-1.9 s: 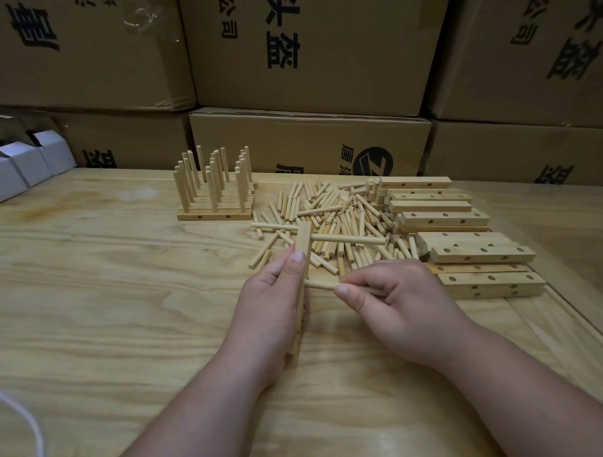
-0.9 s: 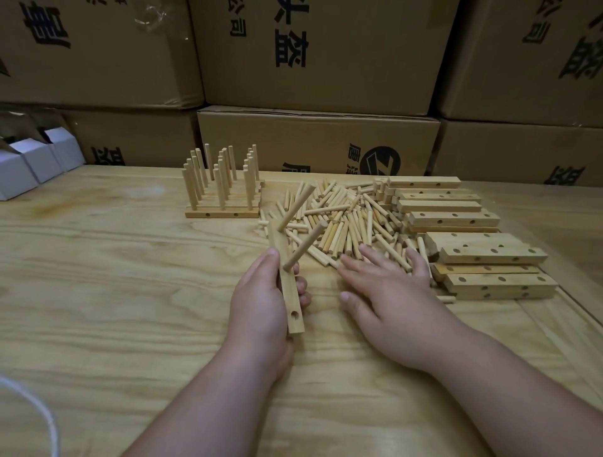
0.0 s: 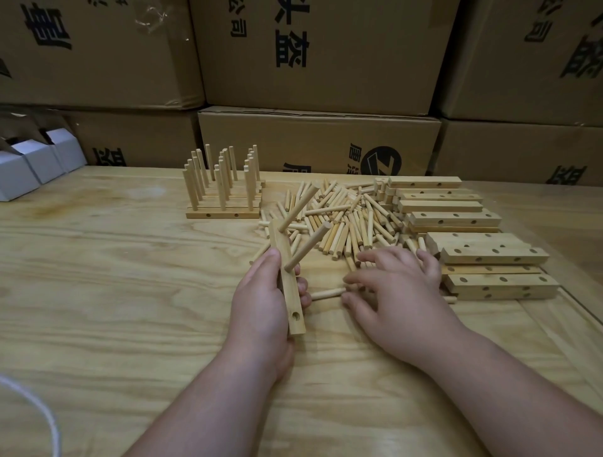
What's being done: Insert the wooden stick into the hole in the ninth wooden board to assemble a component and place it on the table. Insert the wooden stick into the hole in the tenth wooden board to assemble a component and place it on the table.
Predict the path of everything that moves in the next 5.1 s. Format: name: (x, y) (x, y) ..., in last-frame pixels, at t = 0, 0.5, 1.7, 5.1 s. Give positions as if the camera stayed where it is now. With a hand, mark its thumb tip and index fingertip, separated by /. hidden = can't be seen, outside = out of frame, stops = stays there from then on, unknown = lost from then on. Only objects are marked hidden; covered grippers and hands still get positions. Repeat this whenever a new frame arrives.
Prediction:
wooden board with holes: (287, 277) (275, 271) (268, 269) (219, 218)
round wooden stick: (307, 247) (307, 242) (303, 243) (216, 192)
round wooden stick: (341, 291) (339, 251) (319, 288) (245, 193)
left hand: (275, 249)/(293, 247) (261, 241)/(276, 238) (251, 240)/(284, 241) unknown
right hand: (338, 290)/(338, 282) (369, 252)/(361, 256) (343, 275)/(336, 273) unknown

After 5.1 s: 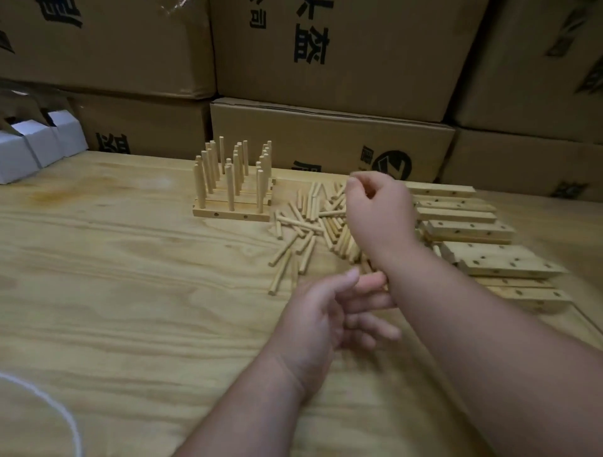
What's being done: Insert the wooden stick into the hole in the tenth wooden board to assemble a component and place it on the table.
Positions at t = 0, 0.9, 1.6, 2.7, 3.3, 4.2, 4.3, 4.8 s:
wooden board with holes: (523, 295) (522, 298) (514, 296) (356, 324) (349, 321) (353, 323) (350, 320) (350, 311)
round wooden stick: hidden hidden hidden (393, 275) (393, 275) (386, 294) stops
round wooden stick: hidden hidden hidden (384, 277) (384, 277) (376, 293) stops

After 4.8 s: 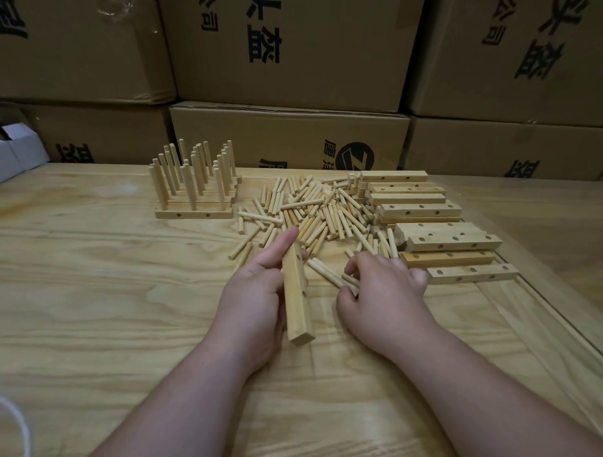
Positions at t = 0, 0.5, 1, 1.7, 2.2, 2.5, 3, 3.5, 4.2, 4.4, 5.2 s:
wooden board with holes: (297, 292) (310, 243) (278, 257) (285, 293) (283, 297) (282, 295) (283, 278) (287, 249) (287, 306) (282, 306) (290, 312)
round wooden stick: (336, 275) (342, 275) (340, 275) (331, 246) (328, 265) (336, 254) (340, 235) (341, 252) (327, 252) (328, 253) (337, 254)
round wooden stick: (329, 276) (333, 276) (334, 279) (359, 267) (360, 273) (369, 273) (373, 272) (360, 277) (368, 274) (370, 274) (378, 269)
left hand: (288, 282)/(306, 233) (318, 257)/(300, 223) (297, 263)/(296, 234) (274, 242)/(306, 246) (282, 239)/(302, 247) (270, 239)/(289, 245) (285, 270)/(315, 239) (307, 239)/(331, 261) (267, 233)/(297, 245) (264, 231)/(303, 250) (292, 236)/(314, 255)
right hand: (343, 277)/(346, 264) (345, 274)/(344, 270) (343, 275)/(340, 263) (335, 257)/(334, 245) (336, 267)/(330, 260) (343, 259)/(337, 252) (354, 254)/(332, 238) (323, 271)/(320, 255) (338, 258)/(330, 248) (340, 257)/(331, 248) (348, 252)/(342, 251)

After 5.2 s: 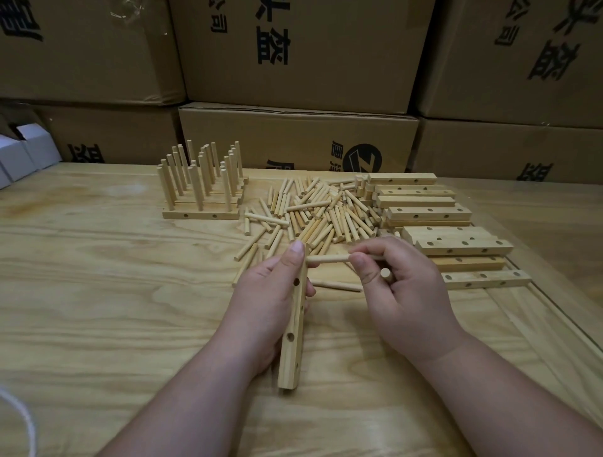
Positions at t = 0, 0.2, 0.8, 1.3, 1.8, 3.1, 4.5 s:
wooden board with holes: (295, 316) (294, 316) (293, 316) (297, 292) (285, 285) (278, 282) (272, 254)
round wooden stick: (344, 258) (343, 259) (344, 263) (353, 246) (326, 225) (316, 224) (296, 191)
round wooden stick: (385, 273) (386, 273) (385, 280) (406, 265) (372, 242) (321, 275) (305, 231)
left hand: (298, 238)/(320, 258) (299, 239)/(321, 260) (300, 239)/(318, 263) (290, 241)/(321, 259) (271, 242)/(309, 249) (263, 228)/(297, 247) (260, 236)/(295, 251)
right hand: (355, 256)/(349, 255) (354, 258)/(348, 258) (352, 255)/(356, 275) (367, 248)/(390, 223) (360, 244)/(355, 249) (332, 275)/(326, 270) (323, 290)/(321, 268)

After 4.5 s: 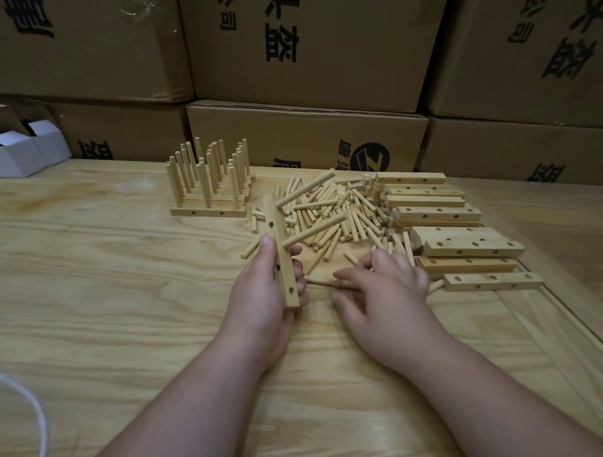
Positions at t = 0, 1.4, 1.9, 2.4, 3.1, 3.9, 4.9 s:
wooden board with holes: (280, 253) (282, 246) (283, 246) (283, 247) (285, 248) (282, 243) (199, 220)
round wooden stick: (305, 189) (324, 199) (326, 201) (329, 203) (320, 193) (253, 188) (170, 193)
round wooden stick: (314, 230) (325, 243) (326, 246) (328, 247) (327, 236) (295, 204) (201, 194)
round wooden stick: (334, 284) (325, 288) (324, 293) (325, 294) (337, 278) (339, 214) (231, 195)
left hand: (268, 234)/(303, 249) (273, 229)/(299, 241) (274, 230)/(299, 252) (277, 227)/(303, 256) (281, 234)/(303, 231) (291, 245)/(301, 237) (254, 239)/(292, 229)
right hand: (330, 289)/(329, 267) (326, 290)/(318, 286) (323, 293)/(311, 289) (324, 292)/(315, 295) (342, 269)/(354, 242) (326, 270)/(331, 260) (235, 220)/(241, 224)

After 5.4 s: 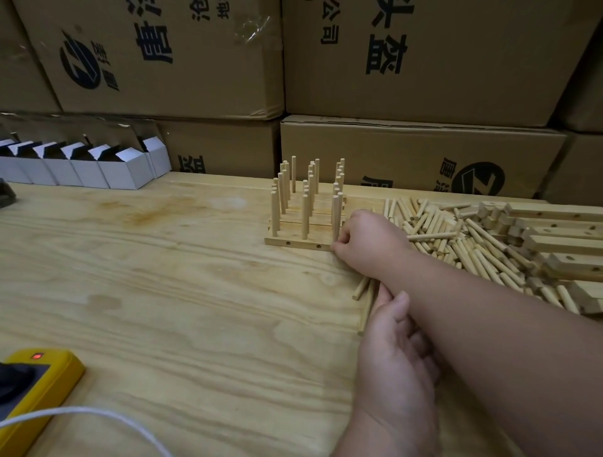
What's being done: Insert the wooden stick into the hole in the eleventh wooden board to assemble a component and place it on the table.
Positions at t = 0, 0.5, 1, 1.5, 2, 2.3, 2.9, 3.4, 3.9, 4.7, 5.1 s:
wooden board with holes: outside outside outside outside outside outside (512, 360) (443, 364) (433, 370) (435, 378) (443, 392)
round wooden stick: outside outside outside outside outside outside outside (537, 401) (595, 362) (599, 371) outside
left hand: (418, 301)/(423, 275) (488, 339)/(488, 311) (497, 348)/(535, 346) (481, 342)/(523, 340) (484, 344)/(512, 337) (480, 339)/(531, 347) (527, 343)/(518, 333) (444, 296)/(471, 301) (467, 300)/(480, 297) (492, 317)/(501, 315) (526, 335)/(524, 335)
right hand: (333, 240)/(343, 251) (383, 223)/(393, 238) (591, 358)/outside outside outside outside (565, 379)/(561, 373) (496, 377)/(494, 369) (566, 359)/(563, 352) (561, 361)/(548, 340) (553, 355)/(547, 344)

